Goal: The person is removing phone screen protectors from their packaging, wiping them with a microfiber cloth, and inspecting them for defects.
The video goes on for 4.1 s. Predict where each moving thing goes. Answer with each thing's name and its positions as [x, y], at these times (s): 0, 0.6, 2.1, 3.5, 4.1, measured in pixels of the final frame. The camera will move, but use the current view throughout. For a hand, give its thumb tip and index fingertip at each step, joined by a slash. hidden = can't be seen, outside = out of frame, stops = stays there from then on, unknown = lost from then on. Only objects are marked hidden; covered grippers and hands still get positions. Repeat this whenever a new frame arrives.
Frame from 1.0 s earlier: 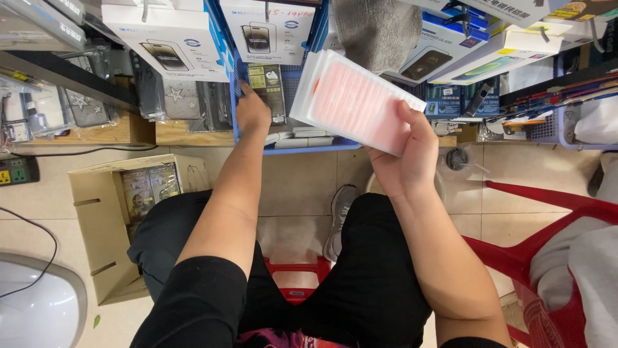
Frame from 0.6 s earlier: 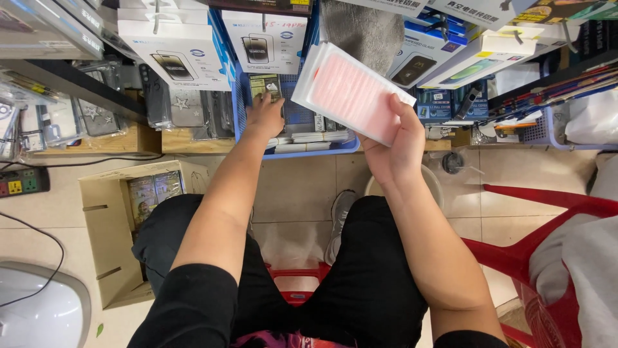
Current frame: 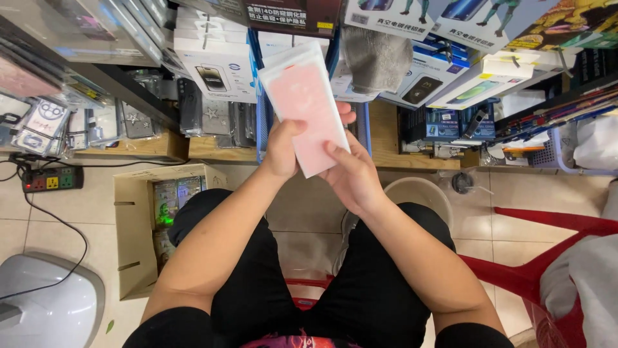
stack of pink and white sleeved screen protectors: [304, 108] [316, 118] [316, 101] [310, 122] [308, 141]
left hand: [308, 125]/[333, 94] [302, 132]/[313, 124] [273, 101]/[290, 111] [319, 129]/[303, 109] [315, 137]/[300, 137]
right hand: [329, 140]/[324, 137] [319, 150]/[308, 161] [340, 135]/[322, 144] [312, 148]/[320, 144] [294, 158]/[326, 125]

